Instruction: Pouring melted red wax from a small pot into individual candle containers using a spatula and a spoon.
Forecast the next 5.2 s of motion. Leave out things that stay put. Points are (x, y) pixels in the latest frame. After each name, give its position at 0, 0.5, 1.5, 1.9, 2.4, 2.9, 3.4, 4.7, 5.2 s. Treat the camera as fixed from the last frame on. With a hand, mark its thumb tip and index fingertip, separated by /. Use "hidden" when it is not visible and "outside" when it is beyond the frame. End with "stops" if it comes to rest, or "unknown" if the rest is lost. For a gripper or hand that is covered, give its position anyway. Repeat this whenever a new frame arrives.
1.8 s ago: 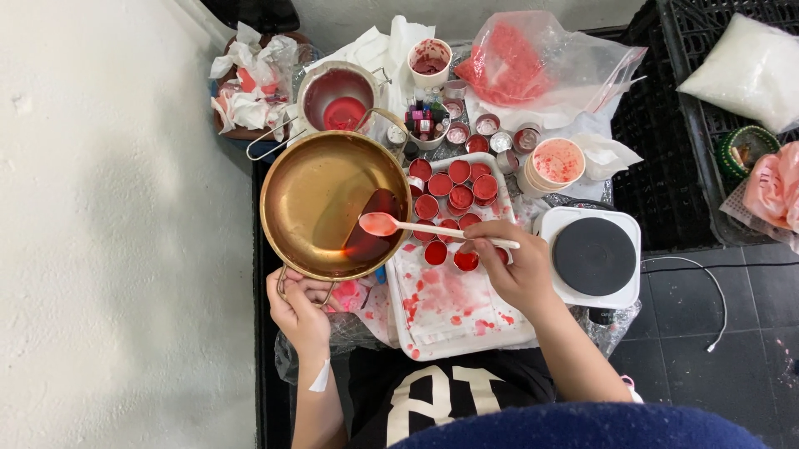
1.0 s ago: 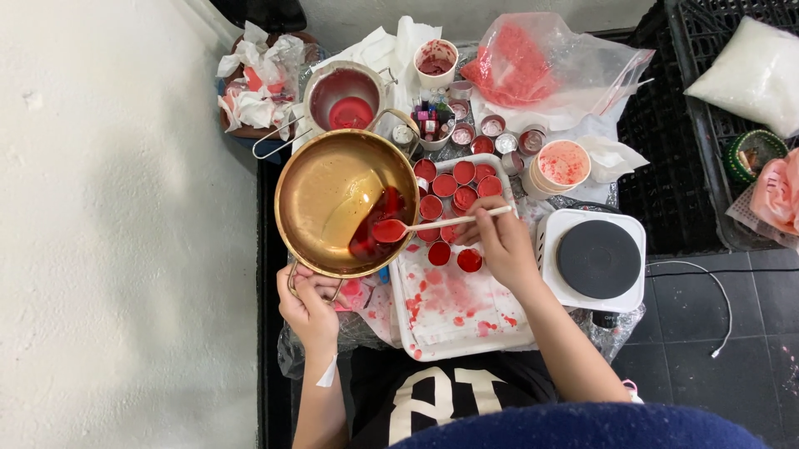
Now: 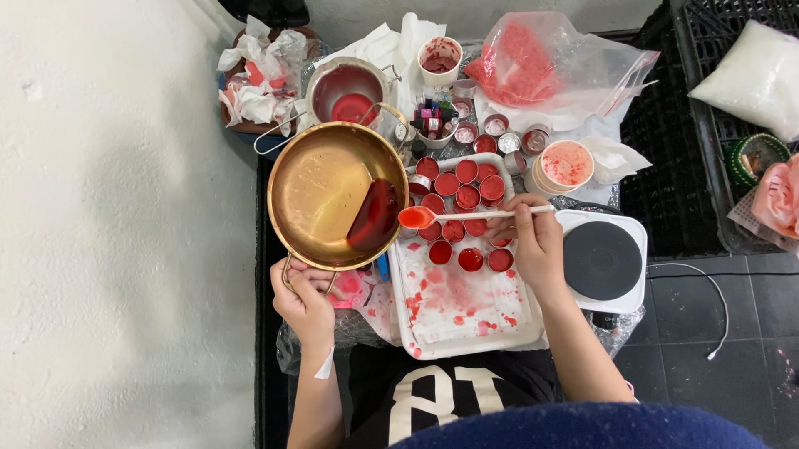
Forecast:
white plastic spoon: (474, 216) (480, 214) (462, 224) (455, 230) (453, 227) (492, 212) (436, 214) (478, 218) (473, 219)
right hand: (522, 206)/(509, 207) (529, 206)/(516, 207) (494, 226)/(485, 225) (481, 242)/(476, 234) (480, 234)/(473, 229) (538, 205)/(527, 206) (466, 206)/(460, 207) (524, 210)/(511, 210) (511, 216)/(502, 216)

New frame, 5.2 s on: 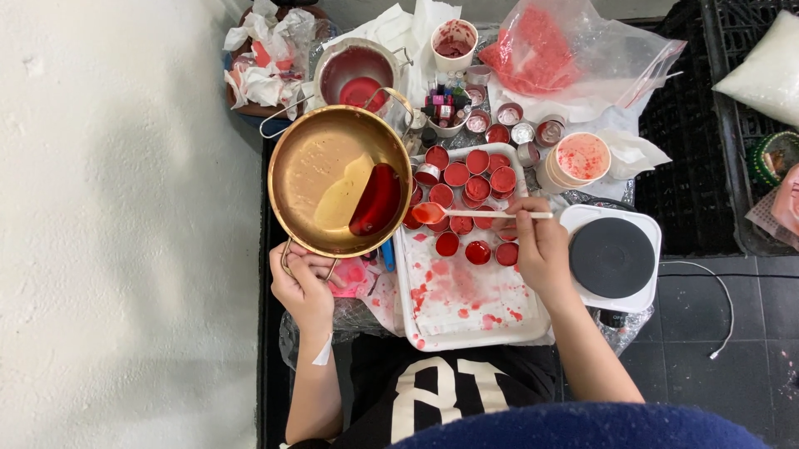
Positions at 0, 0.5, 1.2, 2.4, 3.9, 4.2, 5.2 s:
gold metal pot: (340, 181) (339, 182) (330, 186) (259, 226) (280, 218) (287, 214) (339, 219)
white plastic spoon: (482, 213) (476, 219) (513, 208) (365, 126) stops
blue silicone spatula: (388, 254) (388, 254) (388, 254) (388, 254) (388, 254) (388, 254) (448, 252)
left hand: (293, 252)/(306, 246) (291, 253)/(304, 247) (273, 258)/(288, 252) (216, 307)/(233, 298) (232, 295)/(250, 290) (238, 292)/(257, 285) (285, 285)/(302, 282)
right hand: (522, 212)/(512, 211) (509, 229)/(500, 224) (565, 212)/(552, 211) (386, 205)/(393, 162) (369, 279)/(396, 263) (368, 275)/(383, 261) (499, 294)/(479, 277)

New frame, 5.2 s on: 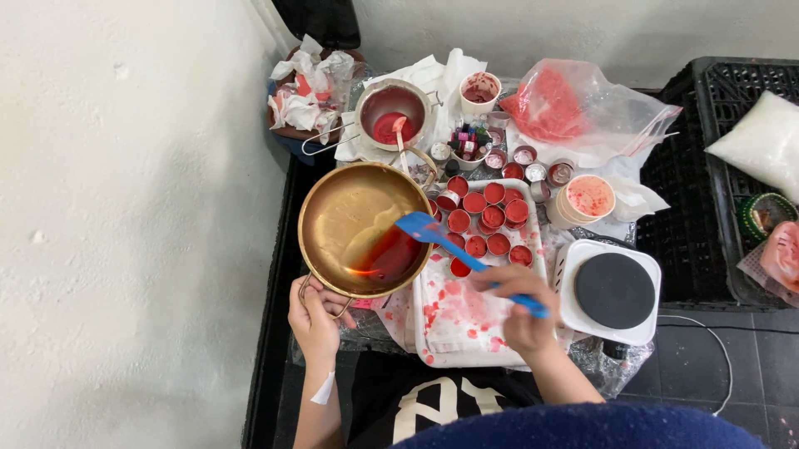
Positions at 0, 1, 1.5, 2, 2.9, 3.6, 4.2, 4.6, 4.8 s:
gold metal pot: (365, 229) (393, 248) (419, 272) (427, 270) stops
blue silicone spatula: (472, 263) (480, 299) (489, 326) (478, 322) (484, 313) (486, 312) (483, 321) (482, 310) (491, 322)
left hand: (308, 286)/(324, 284) (327, 292)/(343, 293) (345, 301)/(360, 301) (355, 298)/(370, 296) stops
right hand: (517, 305)/(498, 290) (504, 324)/(502, 325) (521, 335)/(519, 336) (509, 332)/(508, 330) (503, 333)/(505, 327) (506, 328)/(507, 325) (513, 323)/(514, 327) (494, 339)/(506, 326) (518, 334)/(515, 324)

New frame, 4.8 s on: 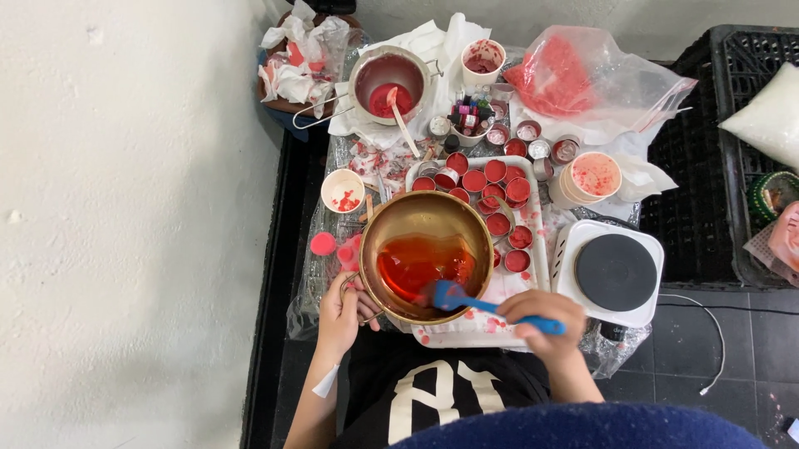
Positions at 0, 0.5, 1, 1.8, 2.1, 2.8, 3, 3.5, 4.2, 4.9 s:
blue silicone spatula: (492, 308) (486, 291) (517, 283) (476, 242) (470, 237) (442, 229) (435, 231) (491, 250) (490, 303) (481, 317)
right hand: (520, 321)/(516, 310) (490, 319)/(497, 309) (525, 291)/(546, 289) (499, 243)/(509, 238) (489, 239)/(495, 225) (458, 225)/(463, 216) (453, 225)/(456, 216) (506, 248)/(505, 234) (515, 303)/(515, 308) (484, 336)/(496, 326)

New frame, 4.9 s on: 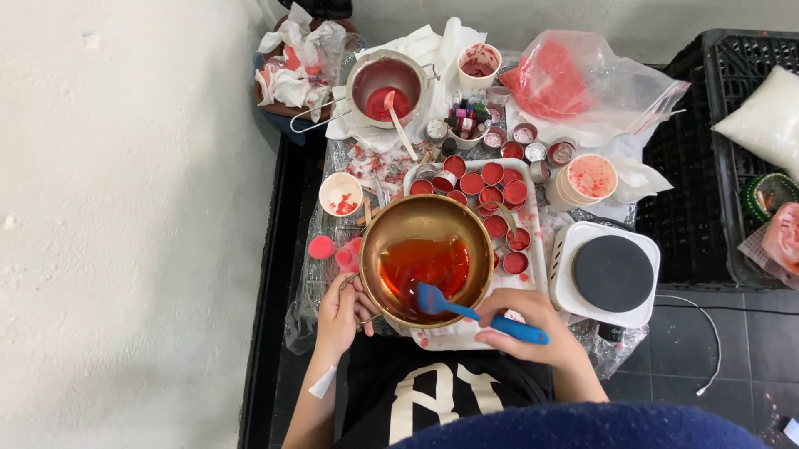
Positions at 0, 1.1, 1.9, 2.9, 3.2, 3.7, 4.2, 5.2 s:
gold metal pot: (426, 261) (429, 255) (432, 256) (427, 250) (427, 246) (428, 249) (444, 256) (431, 246)
blue silicone spatula: (478, 316) (477, 304) (507, 298) (500, 302) (497, 299) (498, 290) (491, 256) (486, 267)
left hand: (349, 285)/(365, 283) (353, 282)/(369, 276) (357, 284)/(372, 279) (356, 284)/(370, 276) (356, 283)/(369, 275) (356, 284)/(370, 278) (369, 284)/(384, 281) (358, 280)/(373, 277)
right hand: (482, 335)/(493, 325) (484, 326)/(497, 323) (515, 303)/(517, 302) (526, 294)/(518, 302) (525, 293)/(515, 300) (515, 298)/(513, 302) (523, 247)/(512, 267) (516, 260)/(506, 276)

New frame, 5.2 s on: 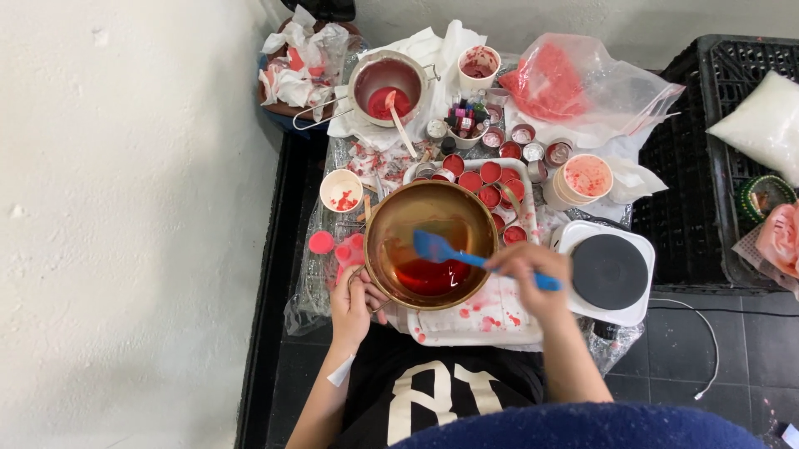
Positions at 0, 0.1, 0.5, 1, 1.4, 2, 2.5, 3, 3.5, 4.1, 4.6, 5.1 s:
blue silicone spatula: (484, 263) (518, 259) (472, 266) (524, 263) (500, 264) (474, 280) (492, 286) (477, 272) (476, 289) (470, 282) (484, 289) (516, 261)
right hand: (514, 256)/(504, 273) (552, 250)/(535, 272) (502, 258)/(494, 274) (552, 255)/(536, 273) (510, 265)/(509, 271) (486, 287)/(490, 290) (502, 282)/(502, 292) (492, 281)/(492, 283) (491, 291)/(494, 295) (483, 288)/(487, 288) (493, 280)/(490, 283) (533, 251)/(524, 264)

